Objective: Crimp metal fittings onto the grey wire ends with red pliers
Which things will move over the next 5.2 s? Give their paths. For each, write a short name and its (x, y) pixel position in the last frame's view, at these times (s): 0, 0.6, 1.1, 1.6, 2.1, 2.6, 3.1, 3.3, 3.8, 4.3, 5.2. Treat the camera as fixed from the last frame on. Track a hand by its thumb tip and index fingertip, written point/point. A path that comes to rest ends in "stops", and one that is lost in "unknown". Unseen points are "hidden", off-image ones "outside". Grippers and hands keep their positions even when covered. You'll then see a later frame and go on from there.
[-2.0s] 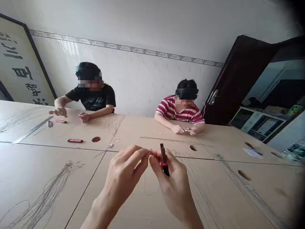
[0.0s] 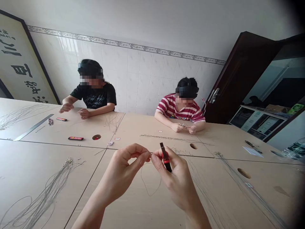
left hand: (149, 152)/(151, 158) (148, 151)/(150, 159) (148, 152)/(150, 161) (151, 154)/(150, 161) (151, 155)/(150, 162) (151, 155)/(151, 157) (150, 154)/(151, 161) (150, 156)/(150, 162) (151, 157)/(150, 164) (150, 160)/(150, 165) (154, 159)/(154, 165)
right hand: (153, 155)/(154, 163) (153, 155)/(152, 160) (153, 155)/(155, 164) (153, 155)/(154, 165) (153, 156)/(155, 167) (155, 156)/(157, 167) (154, 157)/(156, 167) (155, 157)/(156, 167) (154, 157)/(158, 169) (155, 160)/(157, 170) (154, 159)/(155, 168)

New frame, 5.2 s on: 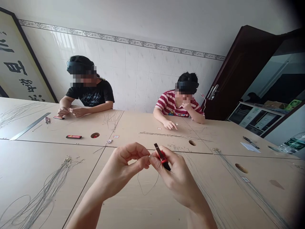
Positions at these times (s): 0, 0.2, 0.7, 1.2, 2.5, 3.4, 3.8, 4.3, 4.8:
red and black pliers: (163, 158) (162, 157) (162, 157) (163, 157) (170, 152) (176, 149) (176, 154) (173, 155) (175, 164)
thin grey wire with metal fitting: (138, 177) (137, 178) (139, 178) (139, 178) (149, 185) (160, 170) (154, 174) (141, 163) (142, 154)
left hand: (151, 157)/(151, 162) (150, 156)/(149, 162) (150, 156)/(149, 161) (144, 149)/(146, 161) (150, 155)/(151, 165) (157, 195)/(165, 210) (157, 195)/outside (113, 179)/(115, 228) (109, 119)/(130, 116)
right hand: (151, 157)/(153, 166) (151, 156)/(152, 165) (151, 156)/(154, 166) (152, 154)/(155, 165) (158, 149)/(162, 160) (165, 146)/(166, 155) (171, 142)/(170, 149) (169, 142)/(169, 151) (166, 157)/(165, 167)

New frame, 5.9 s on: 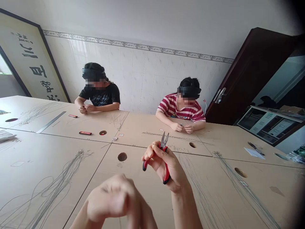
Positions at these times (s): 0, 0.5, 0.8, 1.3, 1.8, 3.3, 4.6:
red and black pliers: (161, 153) (153, 156) (154, 156) (157, 158) (165, 152) (164, 151) (157, 154)
thin grey wire with metal fitting: (136, 167) (118, 183) (128, 164) (136, 153) (147, 149) (143, 161) (143, 147)
left hand: (118, 173)/(117, 224) (110, 133)/(118, 123) (121, 132)/(131, 127) (133, 135)/(141, 136) (147, 147)/(152, 159) (132, 180)/(130, 203) (140, 146)/(142, 151)
right hand: (156, 145)/(156, 153) (143, 152)/(143, 158) (144, 152)/(142, 148) (146, 154)/(143, 148) (155, 148)/(153, 150) (157, 145)/(155, 150) (149, 149)/(148, 151)

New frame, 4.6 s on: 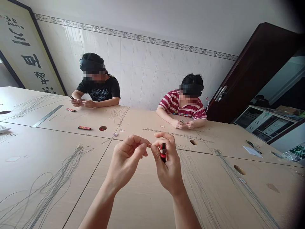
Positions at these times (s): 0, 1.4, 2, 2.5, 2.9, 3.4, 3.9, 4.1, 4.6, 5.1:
red and black pliers: (163, 153) (162, 153) (161, 153) (162, 153) (160, 154) (160, 154) (160, 154) (159, 154) (159, 155) (157, 154)
left hand: (145, 144)/(148, 149) (144, 147)/(145, 153) (145, 146)/(145, 152) (146, 150)/(148, 152) (144, 150)/(145, 156) (143, 147)/(144, 156) (143, 147)/(144, 154) (143, 147)/(143, 155) (143, 146)/(143, 156) (140, 147)/(139, 155)
right hand: (155, 147)/(153, 149) (152, 148)/(152, 151) (152, 148)/(151, 151) (153, 149)/(152, 151) (152, 149)/(151, 152) (151, 149)/(150, 152) (151, 149)/(150, 152) (151, 149)/(150, 152) (151, 150)/(150, 153) (148, 151)/(147, 151)

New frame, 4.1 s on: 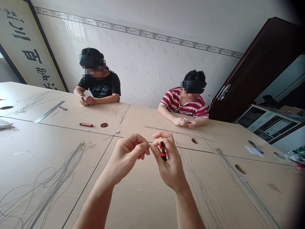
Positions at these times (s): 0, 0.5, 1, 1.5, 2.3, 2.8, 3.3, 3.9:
red and black pliers: (163, 151) (162, 152) (160, 151) (164, 146) (162, 148) (162, 149) (165, 150) (170, 159)
thin grey wire with metal fitting: (149, 144) (149, 144) (146, 142) (143, 147) (146, 150) (147, 150) (149, 152) (153, 160)
left hand: (146, 144)/(147, 152) (146, 143)/(146, 152) (143, 144)/(142, 152) (140, 146)/(138, 153) (141, 149)/(141, 156) (142, 150)/(142, 156) (145, 152)/(144, 160) (151, 155)/(133, 161)
right hand: (154, 146)/(153, 149) (154, 148)/(153, 150) (151, 148)/(150, 148) (161, 139)/(167, 147) (161, 140)/(167, 147) (160, 140)/(168, 149) (164, 141)/(172, 151) (169, 147)/(178, 158)

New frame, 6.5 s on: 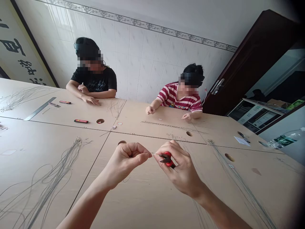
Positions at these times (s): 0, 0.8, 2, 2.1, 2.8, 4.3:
red and black pliers: (167, 159) (171, 160) (171, 162) (171, 163) (165, 168) (171, 161)
thin grey wire with metal fitting: (129, 178) (129, 180) (153, 158) (153, 160) (138, 182) (148, 168)
left hand: (147, 154)/(147, 161) (149, 153)/(147, 162) (148, 156)/(151, 159) (148, 157)/(150, 162) (151, 158)/(144, 166) (148, 162)/(148, 167)
right hand: (160, 158)/(159, 162) (157, 159)/(162, 167) (157, 159)/(160, 166) (157, 160)/(159, 166) (159, 164)/(157, 170) (155, 161)/(161, 169)

